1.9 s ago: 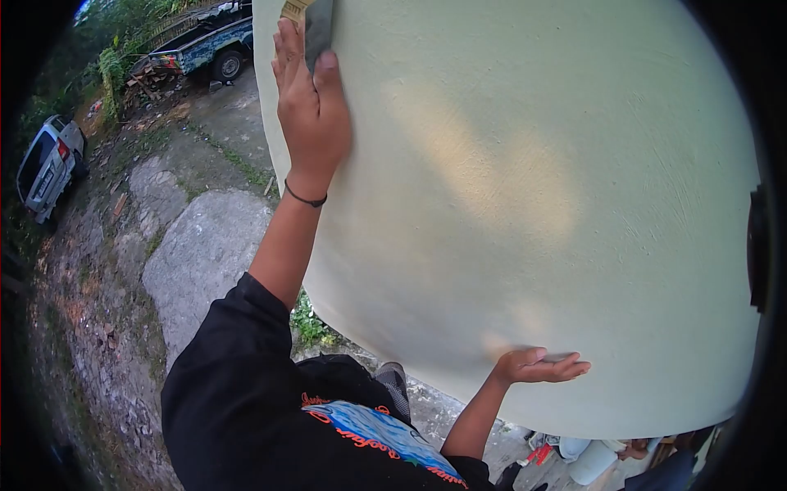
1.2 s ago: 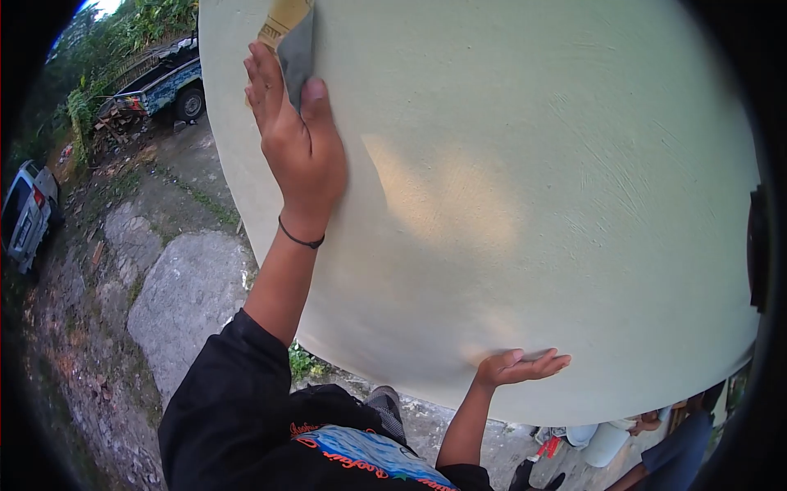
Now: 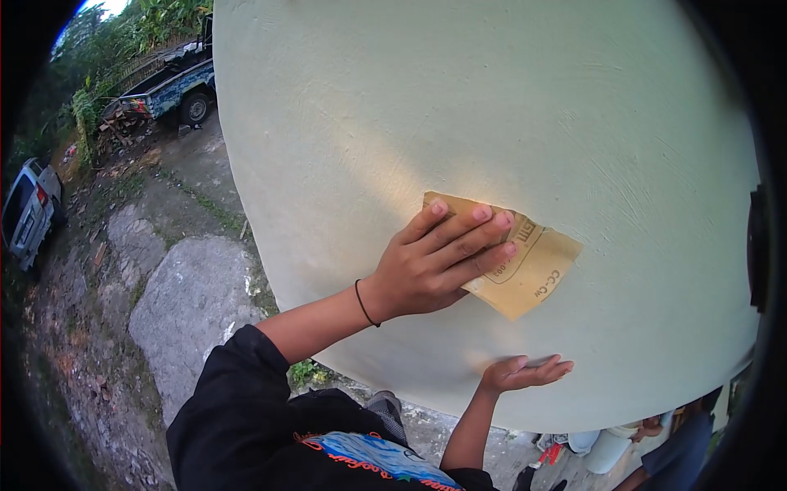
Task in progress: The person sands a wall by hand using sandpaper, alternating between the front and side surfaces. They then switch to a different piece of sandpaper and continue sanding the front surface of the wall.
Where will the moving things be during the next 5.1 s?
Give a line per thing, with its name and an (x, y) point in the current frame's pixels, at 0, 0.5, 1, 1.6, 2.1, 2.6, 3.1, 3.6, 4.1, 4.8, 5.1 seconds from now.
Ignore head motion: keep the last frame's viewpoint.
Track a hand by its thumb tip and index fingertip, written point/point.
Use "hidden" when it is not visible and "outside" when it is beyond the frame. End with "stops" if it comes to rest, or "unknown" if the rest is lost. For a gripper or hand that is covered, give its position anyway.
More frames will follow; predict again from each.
tan and gray sandpaper sheet: (504, 252) (517, 260) (507, 211) (395, 41) (424, 124) (345, 255) (355, 311) (350, 296) (351, 279) (261, 218) (353, 265)
left hand: (482, 253)/(511, 234) (487, 261)/(521, 241) (475, 215)/(506, 175) (419, 95)/(424, 57) (410, 172)/(419, 114) (352, 273)/(341, 238) (357, 309)/(345, 283) (357, 301)/(341, 274) (353, 292)/(333, 263) (293, 234)/(279, 216) (349, 278)/(332, 246)

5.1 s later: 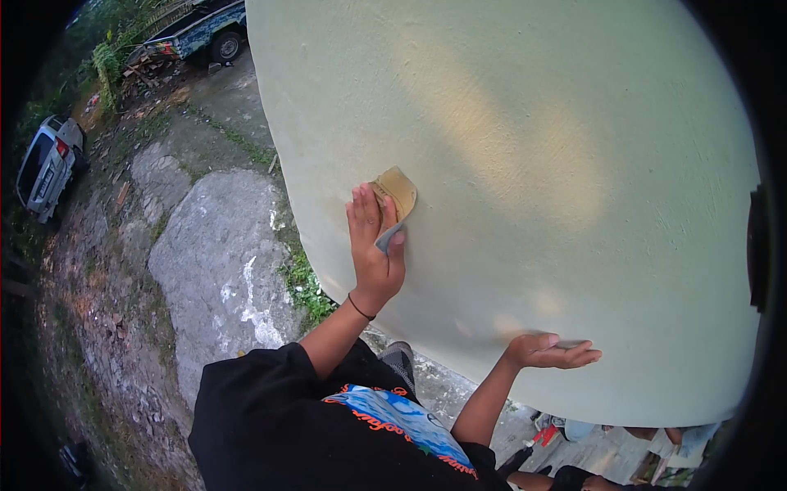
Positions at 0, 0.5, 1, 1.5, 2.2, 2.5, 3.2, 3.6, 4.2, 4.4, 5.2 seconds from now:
tan and gray sandpaper sheet: (392, 204) (370, 210) (373, 223) (326, 209) (363, 164) (316, 194) (366, 163) (307, 144) (389, 231) (316, 199) (385, 233)
left hand: (387, 218)/(370, 180) (377, 227)/(365, 195) (380, 241)/(373, 211) (351, 219)/(348, 204) (387, 192)/(365, 157) (340, 207)/(338, 196) (383, 203)/(377, 182) (341, 177)/(330, 161) (381, 243)/(367, 213) (347, 218)/(338, 199) (382, 251)/(371, 219)

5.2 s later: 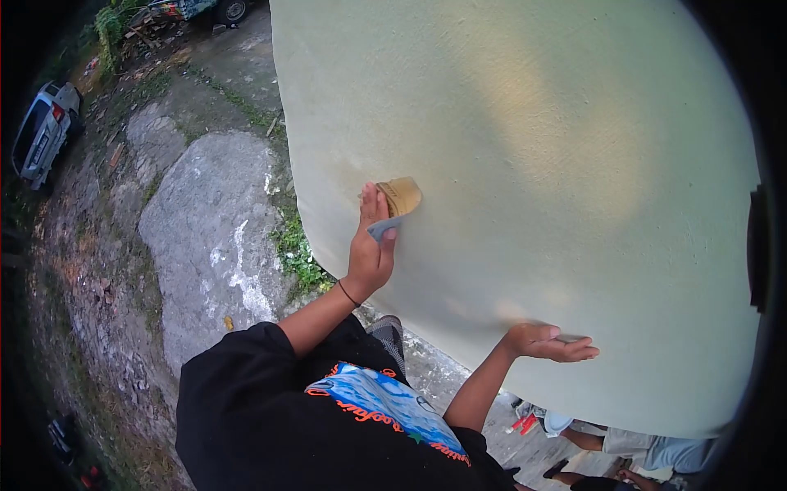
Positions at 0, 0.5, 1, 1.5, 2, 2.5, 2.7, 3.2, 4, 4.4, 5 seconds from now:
tan and gray sandpaper sheet: (395, 204) (396, 205) (365, 179) (371, 183) (336, 157) (340, 150) (327, 100) (344, 98) (300, 85) (376, 165) (375, 89)
left hand: (390, 223)/(381, 188) (391, 227)/(383, 195) (382, 206)/(370, 173) (389, 212)/(381, 177) (354, 179)/(352, 161) (362, 170)/(353, 138) (361, 139)/(356, 120) (372, 138)/(359, 108) (351, 119)/(349, 109) (387, 186)/(376, 153) (410, 144)/(395, 103)

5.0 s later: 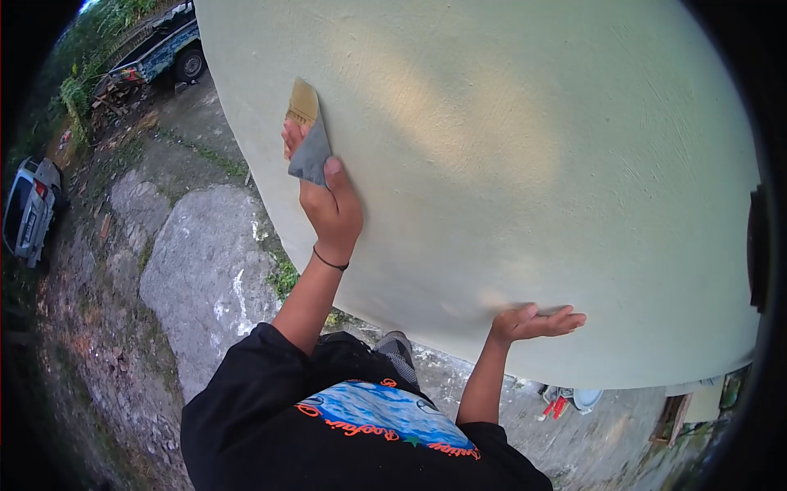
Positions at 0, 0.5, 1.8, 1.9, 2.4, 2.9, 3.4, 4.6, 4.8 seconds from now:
tan and gray sandpaper sheet: (306, 133) (281, 158) (390, 205) (304, 158) (268, 155) (251, 145) (235, 117) (338, 103) (212, 7)
left hand: (345, 172)/(327, 139) (313, 178)/(312, 165) (384, 221)/(370, 184) (337, 183)/(323, 153) (305, 176)/(304, 162) (286, 162)/(294, 169) (277, 133)/(288, 141) (343, 127)/(330, 89) (259, 27)/(274, 41)

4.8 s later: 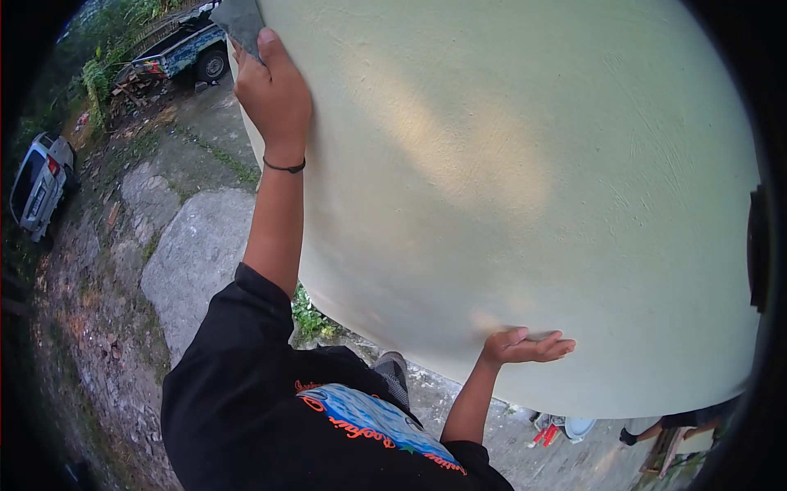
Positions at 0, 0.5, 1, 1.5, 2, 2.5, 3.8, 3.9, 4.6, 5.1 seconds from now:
tan and gray sandpaper sheet: (240, 22) (295, 5) outside (489, 13) (337, 27) (318, 72) (279, 140) (267, 113) (405, 228) (445, 350)
left hand: (282, 46)/(295, 60) (338, 25)/(342, 26) outside (510, 38)/(511, 2) (392, 126)/(399, 82) (358, 121)/(347, 92) (314, 166)/(303, 156) (308, 146)/(319, 154) (416, 263)/(409, 229) (434, 351)/(429, 347)

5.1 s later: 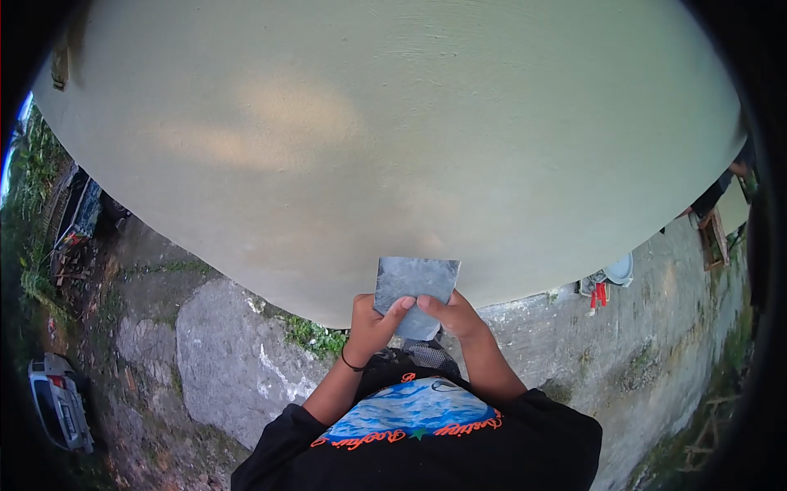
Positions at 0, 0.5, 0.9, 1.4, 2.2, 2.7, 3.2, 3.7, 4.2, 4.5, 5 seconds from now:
tan and gray sandpaper sheet: (416, 288) (577, 203) (553, 103) (588, 103) (644, 50) (657, 69) (636, 91) (668, 72) (628, 101) (711, 83) (604, 73)
left hand: (405, 295)/(402, 295) (277, 211)/(234, 195) (281, 212)/(237, 196) (279, 216)/(238, 200) unknown
right hand: (431, 298)/(417, 269) (565, 200)/(595, 197) (522, 126)/(560, 91) (568, 97)/(612, 75) (620, 58)/(652, 44) (641, 77)/(656, 52) (629, 96)/(656, 73) (663, 70)/(688, 61) (600, 110)/(629, 79) (687, 80)/(681, 78) (559, 93)/(587, 58)

